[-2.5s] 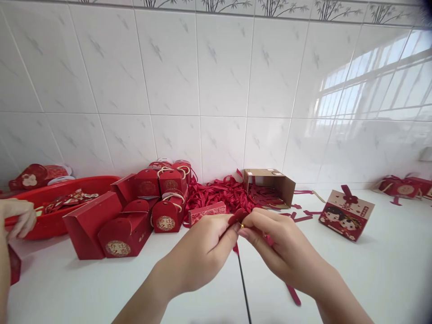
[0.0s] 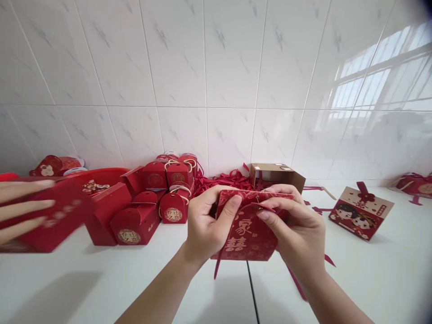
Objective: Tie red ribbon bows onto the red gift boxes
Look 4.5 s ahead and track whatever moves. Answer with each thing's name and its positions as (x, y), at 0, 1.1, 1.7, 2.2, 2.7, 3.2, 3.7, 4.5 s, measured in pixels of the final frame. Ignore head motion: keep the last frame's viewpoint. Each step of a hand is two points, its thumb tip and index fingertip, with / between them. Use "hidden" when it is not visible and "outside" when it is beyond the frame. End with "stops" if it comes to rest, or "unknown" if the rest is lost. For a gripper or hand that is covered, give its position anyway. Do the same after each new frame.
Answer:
red gift box with gold characters and floral print: (246, 229) (266, 216) (248, 226) (252, 224) (250, 221) (250, 219) (250, 217) (257, 221)
red ribbon strap with bow: (243, 207) (233, 195) (222, 238) (228, 230) (232, 248) (250, 267) (249, 268) (246, 261)
left hand: (241, 197)/(245, 198) (223, 198)/(224, 202) (229, 221)/(245, 221) (235, 217)/(247, 224) (235, 243)/(255, 246) (255, 258)/(278, 264) (248, 252)/(277, 262) (248, 258)/(275, 259)
right hand: (258, 209)/(262, 209) (276, 193)/(291, 193) (251, 248)/(268, 254) (253, 240)/(272, 240) (256, 240)/(278, 247) (277, 257)/(302, 277) (269, 256)/(266, 244) (275, 254)/(282, 270)

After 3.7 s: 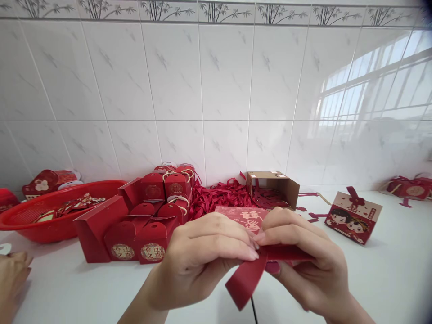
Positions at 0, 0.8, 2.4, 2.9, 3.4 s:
red gift box with gold characters and floral print: (244, 225) (251, 229) hidden (334, 225) (334, 225)
plain red gift box: (99, 229) (99, 229) (99, 229) (119, 208) (139, 187)
red ribbon strap with bow: (247, 277) (244, 270) hidden (344, 193) hidden
left hand: (242, 256)/(265, 262) (242, 262)/(264, 260) (177, 208)/(164, 207) unknown
right hand: (261, 259)/(257, 247) (267, 258)/(271, 271) unknown

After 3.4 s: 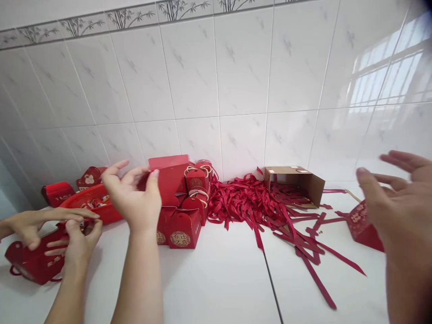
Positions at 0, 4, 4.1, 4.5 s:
red ribbon strap with bow: hidden (303, 241) (305, 241) (292, 235)
right hand: (353, 174)/(388, 153) (308, 255)/(302, 245) (311, 250)/(304, 244) (299, 254)/(297, 247)

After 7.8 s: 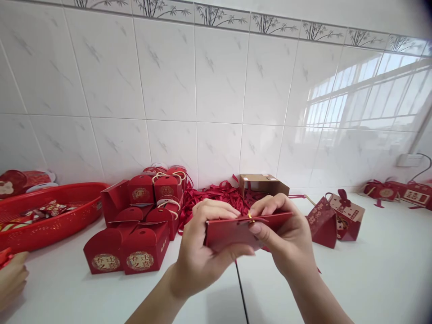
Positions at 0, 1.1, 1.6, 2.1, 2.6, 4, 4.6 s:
plain red gift box: (240, 233) (229, 242) (250, 231) (247, 228) (248, 230) (244, 233) (233, 244)
red ribbon strap with bow: (248, 225) (202, 250) (229, 259) (229, 248) (227, 241) (233, 265) (229, 206)
left hand: (250, 247)/(234, 221) (203, 216)/(189, 209) (217, 243)/(248, 250) (229, 235)/(246, 229) (219, 227)/(236, 216) (235, 252)/(249, 229) (229, 216)/(224, 195)
right hand: (248, 224)/(264, 215) (239, 258)/(253, 263) (250, 249)/(267, 249) (250, 248)/(267, 244) (248, 247)/(264, 244) (252, 252)/(272, 258) (235, 218)/(250, 218)

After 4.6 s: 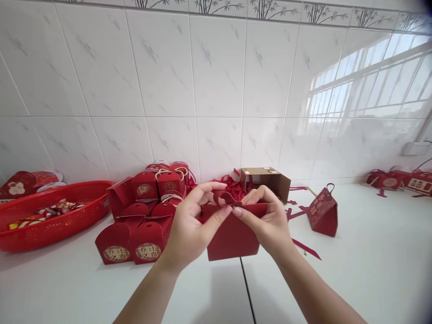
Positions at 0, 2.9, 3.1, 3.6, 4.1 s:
plain red gift box: (233, 233) (346, 199) stops
plain red gift box: (120, 196) (177, 183) (223, 216) (216, 214) (204, 204)
red ribbon strap with bow: (228, 198) (354, 177) stops
left hand: (228, 208)/(223, 188) (156, 149)/(157, 152) (227, 185)/(218, 178) (221, 180)/(216, 180) (206, 175)/(204, 172)
right hand: (234, 209)/(249, 209) (234, 195)/(226, 188) (245, 188)/(246, 173) (240, 178)/(232, 186) unknown

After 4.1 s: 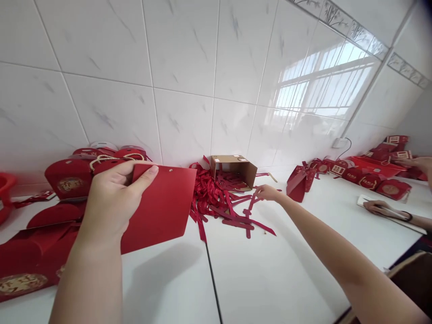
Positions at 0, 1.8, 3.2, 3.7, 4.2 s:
plain red gift box: (159, 207) hidden (217, 290) (173, 265) (149, 251)
red ribbon strap with bow: hidden (240, 218) (237, 225) (227, 213) (222, 201)

